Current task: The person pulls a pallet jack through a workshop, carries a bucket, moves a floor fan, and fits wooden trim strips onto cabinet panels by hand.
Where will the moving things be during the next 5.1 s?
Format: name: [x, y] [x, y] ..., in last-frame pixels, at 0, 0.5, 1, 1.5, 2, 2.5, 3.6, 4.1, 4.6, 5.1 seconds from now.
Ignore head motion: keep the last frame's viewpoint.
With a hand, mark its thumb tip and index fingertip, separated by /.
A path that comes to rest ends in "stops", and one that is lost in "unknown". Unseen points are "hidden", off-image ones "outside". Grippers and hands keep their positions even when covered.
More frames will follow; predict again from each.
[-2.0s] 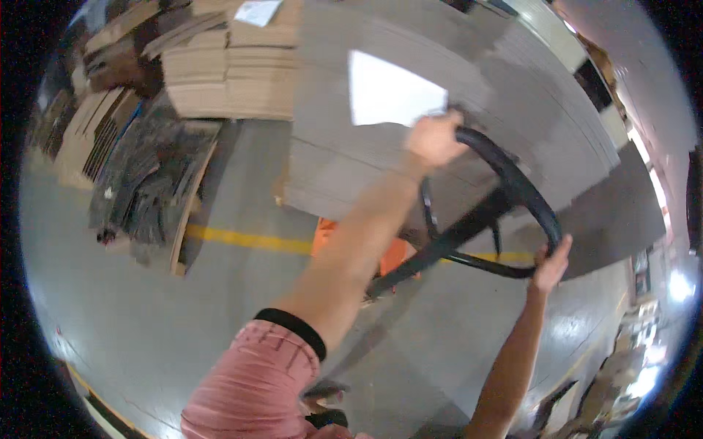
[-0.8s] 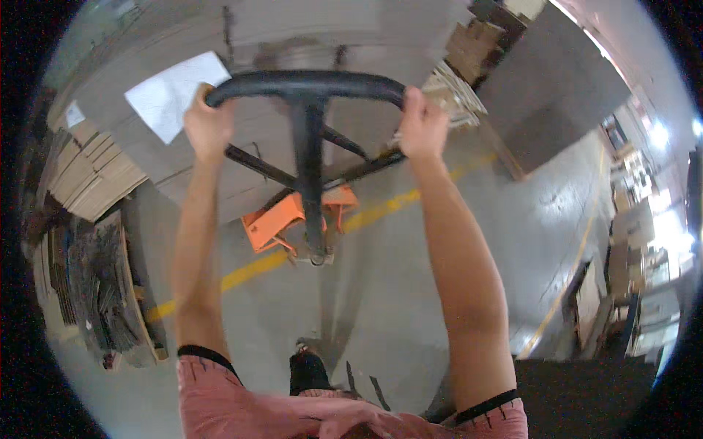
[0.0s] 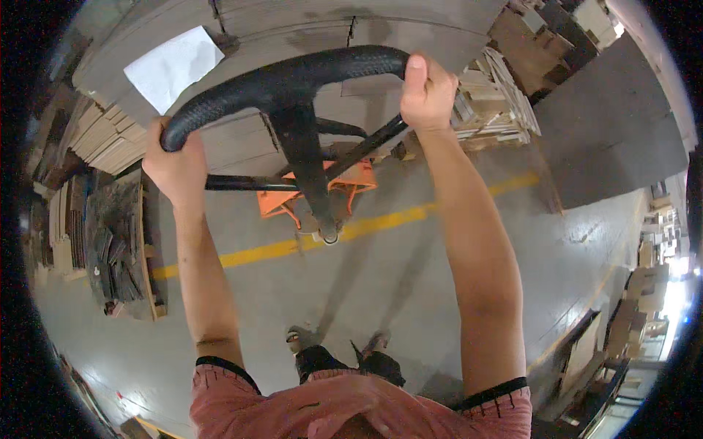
orange pallet jack with black handle: [315, 184] [294, 150] [279, 107] [278, 57] [288, 18] outside outside outside outside outside
pallet of stacked gray panels with a paper label: [291, 44] [247, 91] [249, 69] [250, 33] [289, 7] outside outside outside outside outside
left hand: [191, 127]/[178, 126] [187, 60]/[169, 64] [205, 17]/[194, 18] outside outside outside outside outside outside outside
right hand: [411, 57]/[407, 71] [366, 3]/[372, 11] outside outside outside outside outside outside outside outside

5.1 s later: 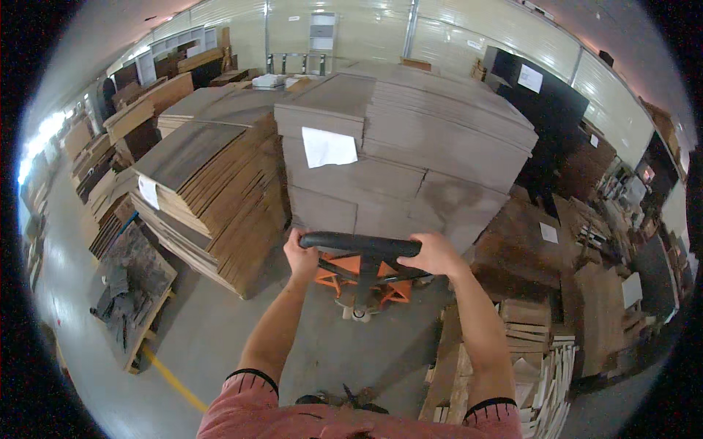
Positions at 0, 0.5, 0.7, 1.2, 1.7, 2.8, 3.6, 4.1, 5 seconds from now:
orange pallet jack with black handle: [365, 274] [121, 353] [183, 363] outside hidden hidden hidden hidden hidden
left hand: [308, 232]/[306, 238] [305, 318]/[297, 315] [301, 393]/[301, 386] [289, 437]/[286, 425] outside unknown
right hand: [400, 262]/[409, 243] [397, 364]/[408, 345] [364, 430]/[378, 414] outside outside unknown

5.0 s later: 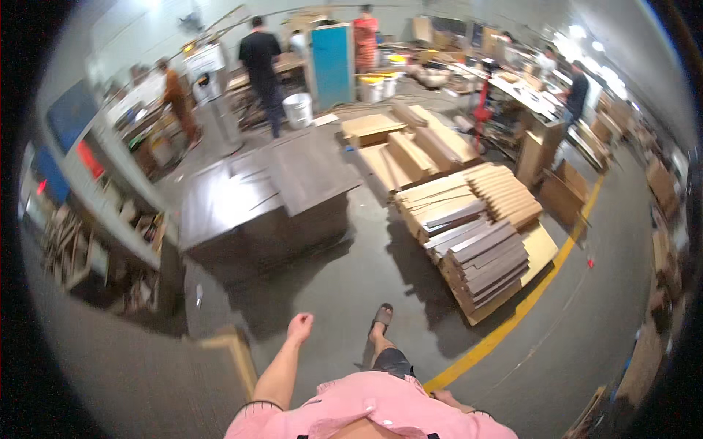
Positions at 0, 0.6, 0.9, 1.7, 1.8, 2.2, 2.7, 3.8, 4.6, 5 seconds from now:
gray wood-grain cabinet door panel: [311, 168] [311, 168] [311, 168] [295, 165] [295, 165] [295, 170] [297, 170] [290, 143] [304, 111] [320, 107]
left hand: [313, 317]/[311, 319] [315, 278]/[317, 285] [314, 214]/[325, 228] [336, 203]/[340, 218] [336, 204]/[340, 219] [338, 207]/[340, 227] [342, 204]/[350, 218] [327, 188]/[342, 203] [282, 151]/[287, 164] [285, 130]/[285, 139]
right hand: [426, 389]/[426, 392] [392, 207]/[392, 211] [422, 231]/[422, 230] [352, 137]/[351, 140] [349, 143]/[349, 146] [358, 149]/[359, 153] [334, 134]/[335, 138] [290, 135]/[293, 139] [335, 99]/[346, 102] [356, 98]/[368, 103]

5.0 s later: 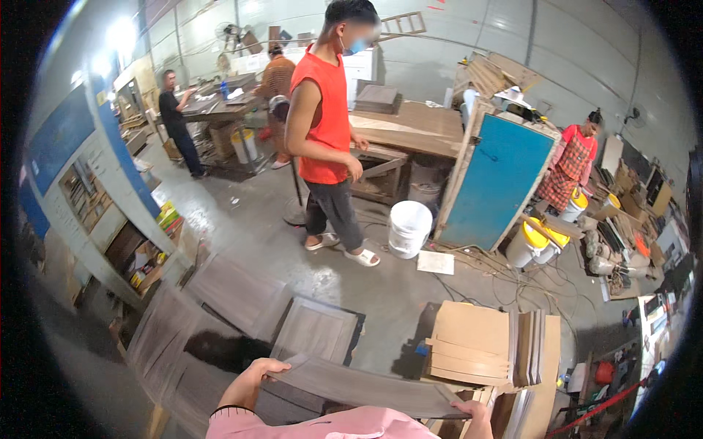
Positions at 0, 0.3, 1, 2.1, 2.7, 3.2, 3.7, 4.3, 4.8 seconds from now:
gray wood-grain cabinet door panel: [368, 387] [382, 369] [384, 311] [315, 261] [276, 258] [250, 290] [240, 299] stops
left hand: [291, 364]/[287, 371] [313, 340]/[305, 349] [314, 300]/[310, 312] [287, 283]/[297, 293] [285, 267]/[300, 275] [282, 268]/[297, 281] [274, 234]/[278, 234] [255, 239]/[260, 249] [287, 243]/[291, 249]
right hand: [450, 402]/[464, 409] [465, 384]/[476, 392] [451, 273]/[462, 279] [308, 185]/[316, 182] [230, 203]/[233, 199] [206, 228]/[204, 228] [246, 218]/[247, 220] [168, 192]/[171, 199] [206, 216]/[211, 224]

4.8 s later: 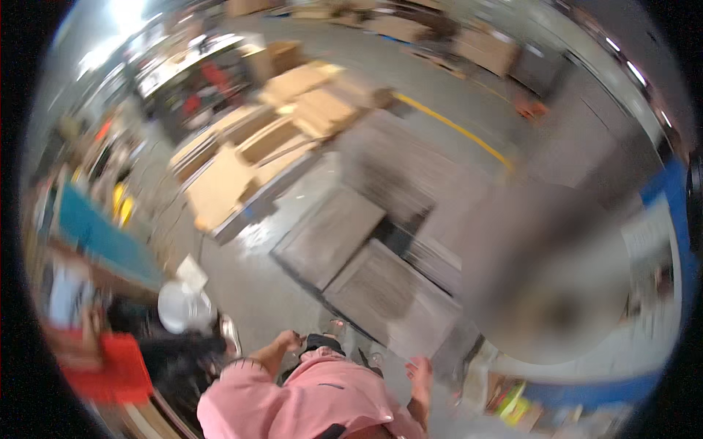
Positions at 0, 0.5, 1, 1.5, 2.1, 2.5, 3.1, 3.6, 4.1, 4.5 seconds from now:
left hand: [304, 342]/[303, 340] [340, 331]/[338, 328] [443, 393]/[440, 392] [450, 413]/[447, 413] unknown
right hand: [423, 357]/[415, 355] [372, 432]/[366, 430] outside outside unknown

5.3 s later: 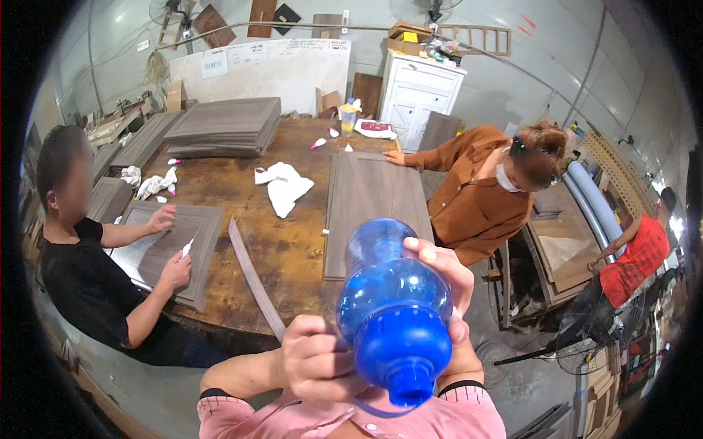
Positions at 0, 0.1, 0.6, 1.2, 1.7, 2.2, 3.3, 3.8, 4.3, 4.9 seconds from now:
blue plastic water bottle: [393, 307] [397, 310] [427, 294] [448, 269] [462, 258] [464, 256] [482, 252] [483, 243] stops
left hand: [363, 378]/[367, 377] [363, 382]/[367, 389] [379, 405]/[354, 405] [372, 398]/[357, 395] [374, 396]/[356, 396] [363, 389]/[353, 398] [360, 378]/[354, 392] [363, 370]/[354, 378] [364, 364]/[351, 370] [351, 369]/[340, 382]
right hand: [440, 332]/[423, 247] [443, 353]/[431, 249] [482, 396]/[501, 254] [503, 405]/[560, 209] [537, 419]/[585, 219] [541, 431]/[602, 218] outside/[633, 231] outside/[636, 226] outside/[634, 215] outside/[641, 227]

